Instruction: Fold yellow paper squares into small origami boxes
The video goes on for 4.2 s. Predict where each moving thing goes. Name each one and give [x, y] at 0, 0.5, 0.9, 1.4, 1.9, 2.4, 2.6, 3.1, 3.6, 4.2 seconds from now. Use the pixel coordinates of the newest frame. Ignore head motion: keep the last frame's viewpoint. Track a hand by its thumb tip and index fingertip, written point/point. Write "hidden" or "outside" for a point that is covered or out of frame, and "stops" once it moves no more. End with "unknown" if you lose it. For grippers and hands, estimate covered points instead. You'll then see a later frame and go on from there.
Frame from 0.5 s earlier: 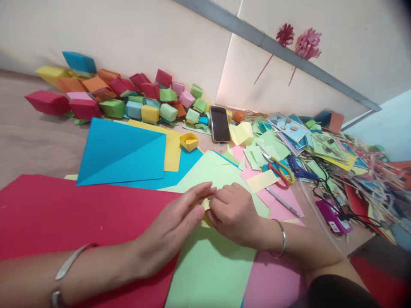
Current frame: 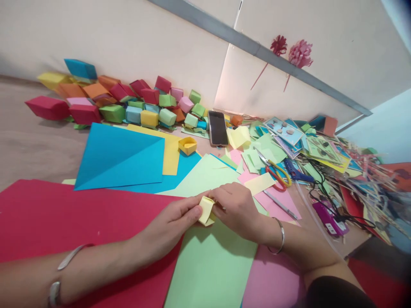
pale yellow origami box: [206, 211] [204, 213] [206, 208] [207, 215] [207, 215] [208, 211] [206, 198] [207, 195] [204, 193] [202, 194]
left hand: [213, 205]/[221, 210] [211, 201]/[207, 202] [208, 197]/[203, 199] [210, 198]/[204, 205] [212, 201]/[210, 206] [207, 199]/[206, 201] [204, 192]/[201, 190] [202, 188]/[213, 201] [197, 185]/[210, 204] [196, 186]/[209, 205]
right hand: [214, 195]/[217, 206] [213, 197]/[220, 211] [216, 197]/[221, 209] [215, 197]/[220, 210] [213, 200]/[219, 212] [211, 201]/[214, 206] [227, 186]/[211, 186] [211, 197]/[214, 202] [206, 201]/[207, 199] [209, 193]/[209, 197]

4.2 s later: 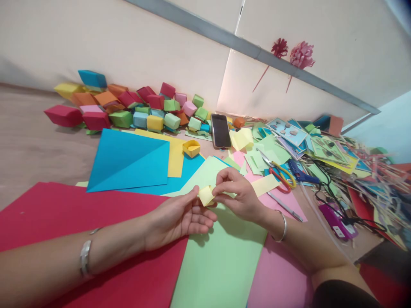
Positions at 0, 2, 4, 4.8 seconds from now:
pale yellow origami box: [206, 196] [179, 155] stops
right hand: [212, 195]/[213, 198] [206, 217]/[211, 220] [260, 170]/[264, 165] [235, 196]/[235, 201]

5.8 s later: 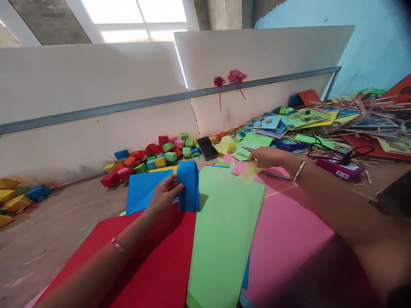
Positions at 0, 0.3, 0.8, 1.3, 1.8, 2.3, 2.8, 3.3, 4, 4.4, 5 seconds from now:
small blue paper piece: [187, 186] [192, 198] [201, 206] [196, 211] [202, 208] [203, 208] [204, 209] [206, 208] [205, 203] stops
silver pen: [276, 176] [276, 176] [261, 177] [245, 179] [229, 180] [227, 186] [224, 191] [228, 189] [228, 193] [229, 195] [228, 198]
left hand: [187, 184]/[183, 178] [186, 192]/[190, 186] [198, 202]/[201, 194] [185, 187]/[192, 186] [207, 220]/[207, 197] [206, 218]/[208, 197] [203, 211]/[212, 203] [201, 209]/[213, 210] [209, 217]/[212, 205] stops
right hand: [262, 163]/[256, 163] [251, 148]/[251, 139] [272, 171]/[268, 169] [265, 139]/[261, 139] [235, 176]/[229, 180] [233, 181]/[227, 185] [227, 188]/[222, 191] [230, 184]/[224, 191] [233, 189]/[226, 194] [238, 191]/[228, 195] [237, 195]/[227, 199]

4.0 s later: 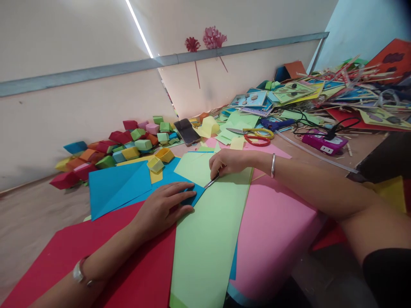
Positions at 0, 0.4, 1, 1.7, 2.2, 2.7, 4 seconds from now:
small blue paper piece: [189, 193] [188, 194] [189, 193] [190, 193] [189, 193] [189, 193] [195, 181]
silver pen: [213, 181] [214, 182] [214, 186] [208, 197] [206, 201] hidden hidden
left hand: [193, 208]/[197, 195] [194, 207]/[197, 194] [194, 208]/[197, 194] [194, 208]/[197, 195] [193, 207]/[198, 195] [178, 195]/[191, 188] [187, 195]/[185, 176]
right hand: [219, 175]/[212, 181] [224, 177]/[214, 182] [224, 181]/[213, 186] [218, 192]/[207, 198] [216, 199]/[208, 209] [220, 150]/[215, 154] [213, 181]/[203, 175]

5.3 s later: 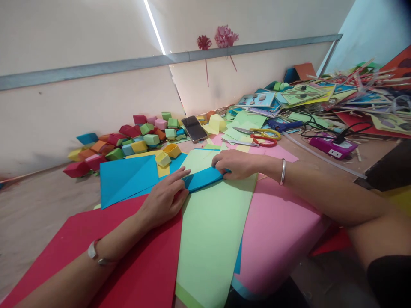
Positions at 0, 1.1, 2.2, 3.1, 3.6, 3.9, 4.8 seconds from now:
left hand: [188, 189]/[181, 197] [189, 187]/[187, 191] [192, 193]/[189, 181] [188, 184]/[185, 187] [189, 185]/[191, 186] [190, 185]/[188, 190] [192, 187]/[188, 192]
right hand: [226, 175]/[227, 177] [221, 182]/[221, 179] [222, 170]/[216, 175] [210, 176]/[217, 180] [209, 180]/[210, 183] [210, 179]/[213, 184] [222, 174]/[221, 178]

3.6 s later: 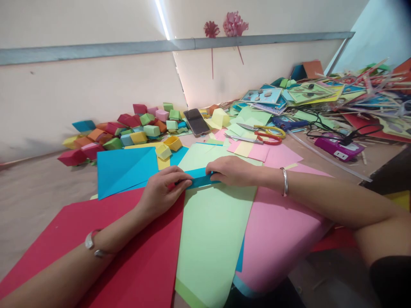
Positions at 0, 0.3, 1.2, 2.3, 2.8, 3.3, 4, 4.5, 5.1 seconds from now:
small blue paper piece: [200, 177] [201, 177] [206, 177] [206, 177] [205, 177] [205, 177] [203, 175] [208, 175] [209, 175]
left hand: [191, 180]/[192, 181] [192, 180]/[189, 185] [194, 182]/[189, 186] [187, 190]/[195, 193] [183, 190]/[189, 196] [186, 190]/[194, 195] [188, 188]/[203, 185] [190, 187]/[203, 187] [196, 187]/[204, 185]
right hand: [211, 176]/[212, 179] [212, 175]/[215, 180] [224, 170]/[223, 174] [225, 170]/[223, 173] [226, 170]/[222, 173] [226, 170]/[221, 173] [217, 182]/[222, 186] [248, 177]/[247, 185] [239, 168]/[236, 175]

